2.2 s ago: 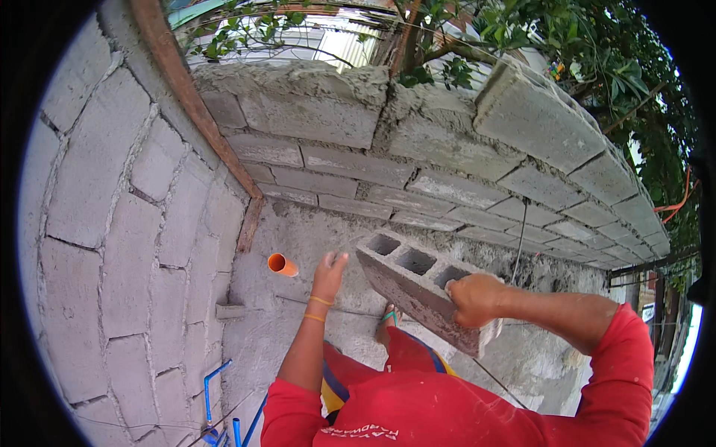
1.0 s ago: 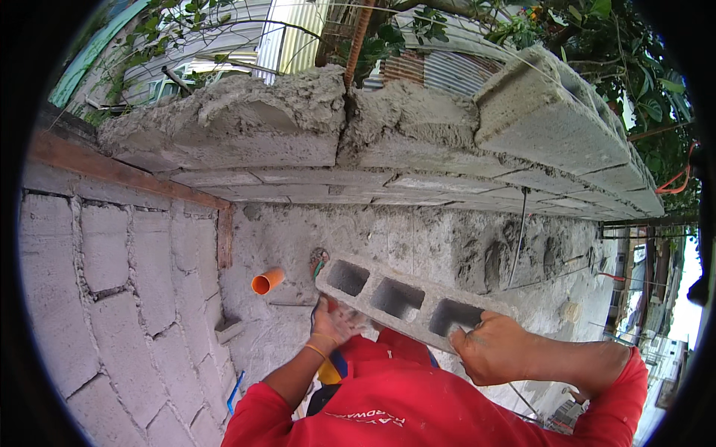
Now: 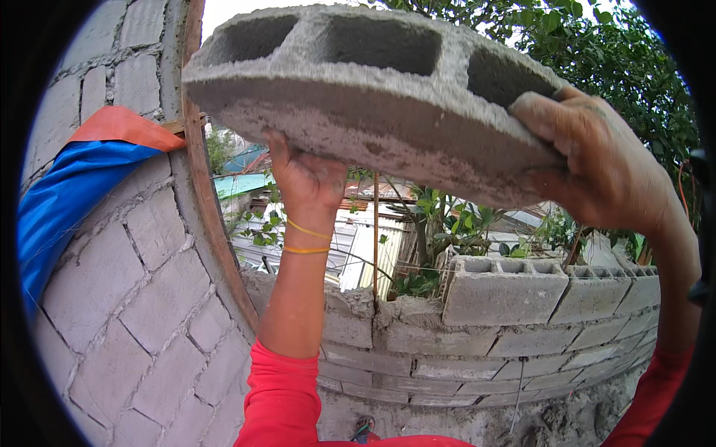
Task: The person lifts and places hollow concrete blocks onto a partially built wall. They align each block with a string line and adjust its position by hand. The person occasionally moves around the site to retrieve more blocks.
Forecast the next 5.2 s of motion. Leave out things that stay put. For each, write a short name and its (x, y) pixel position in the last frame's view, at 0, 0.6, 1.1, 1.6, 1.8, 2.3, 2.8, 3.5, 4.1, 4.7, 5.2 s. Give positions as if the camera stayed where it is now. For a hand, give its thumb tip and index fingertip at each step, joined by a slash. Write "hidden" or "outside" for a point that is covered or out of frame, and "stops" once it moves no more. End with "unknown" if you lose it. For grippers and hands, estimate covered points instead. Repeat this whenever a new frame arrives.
gray hollow concrete block: (375, 106) (381, 71) (397, 127) (387, 159) (389, 168) (369, 204) (363, 225) (371, 246) (374, 264) (379, 278) (380, 281)
left hand: (265, 132)/(301, 106) (321, 74)/(344, 69) (319, 135)/(324, 120) (323, 189)/(324, 176) (323, 194)/(325, 180) (317, 224)/(314, 217) (322, 246)/(327, 243) (347, 283)/(354, 288) (332, 288)/(340, 299) (335, 298)/(339, 309) (339, 298)/(342, 312)
right hand: (535, 178)/(524, 131) (465, 65)/(448, 46) (468, 123)/(454, 109) (444, 154)/(440, 142) (410, 136)/(418, 138) (410, 180)/(402, 179) (394, 206)/(384, 208) (393, 223)/(389, 221) (392, 245)/(389, 242) (393, 259)/(401, 252) (395, 263)/(402, 255)

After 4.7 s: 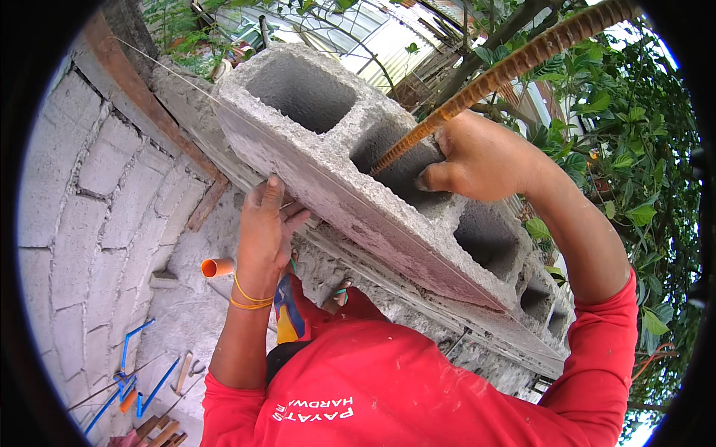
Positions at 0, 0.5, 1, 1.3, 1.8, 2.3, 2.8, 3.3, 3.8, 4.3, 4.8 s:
gray hollow concrete block: (375, 179) (374, 184) (368, 183) (365, 185) (369, 187) (374, 190) (373, 188) (370, 188) (367, 179) (378, 192) (374, 201)
left hand: (271, 174)/(280, 178) (280, 174)/(284, 182) (242, 174)/(259, 175) (247, 161)/(271, 150) (245, 164)/(275, 171) (213, 122)/(229, 97) (233, 127)/(243, 107) (239, 116)/(253, 107) (237, 129)/(263, 108) (264, 127)/(289, 114) (260, 136)/(289, 128)
right hand: (428, 175)/(451, 163) (426, 181)/(449, 169) (425, 181)/(449, 170) (418, 187)/(440, 174) (416, 194)/(422, 179) (407, 195)/(421, 185) (478, 241)/(480, 216) (489, 236)/(492, 228) (491, 246)/(494, 232) (487, 253)/(495, 237) (480, 249)/(489, 232)

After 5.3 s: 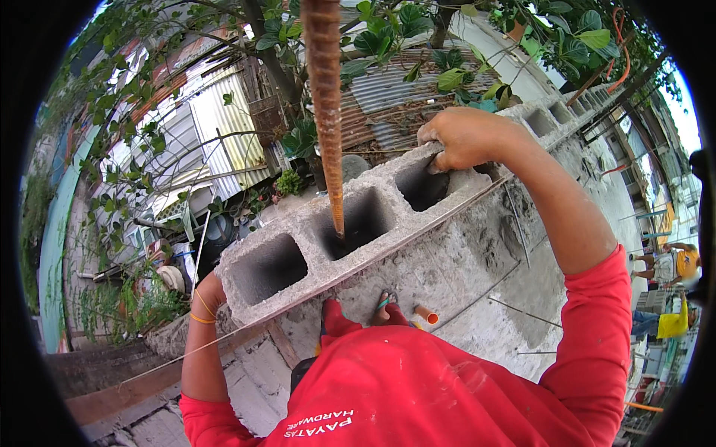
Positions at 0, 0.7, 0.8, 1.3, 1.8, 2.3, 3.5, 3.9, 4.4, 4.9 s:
gray hollow concrete block: (349, 229) (424, 250) (438, 244) (425, 253) (402, 241) (368, 247) (369, 259) (395, 258) (380, 227) (365, 186)
left hand: (250, 291)/(253, 265) (276, 253)/(288, 243) (297, 246)/(308, 236) (275, 267)/(282, 264) (204, 278)/(211, 271) (247, 293)/(260, 257) (266, 298)/(276, 282) (275, 290)/(285, 273) (252, 280)/(255, 244) (228, 321)/(224, 304)
right hand: (438, 170)/(427, 144) (459, 175)/(445, 158) (463, 176)/(447, 157) (462, 173)/(446, 157) (455, 171)/(441, 156) (456, 171)/(447, 151) (460, 176)/(454, 161) (467, 168)/(451, 134) (545, 174)/(539, 152) (517, 252)/(513, 248)

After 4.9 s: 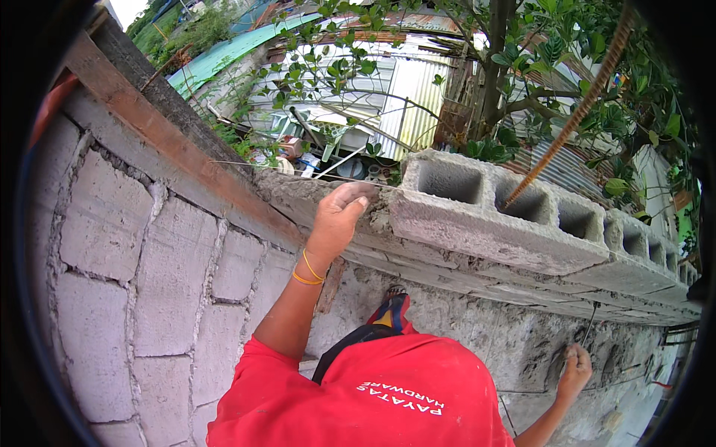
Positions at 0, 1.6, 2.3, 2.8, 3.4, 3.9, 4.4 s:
left hand: (365, 201)/(371, 189) (508, 388)/(521, 385) (485, 432)/(491, 427) outside outside outside outside
right hand: (573, 352)/(572, 349) (380, 446)/(377, 442) outside outside outside outside outside

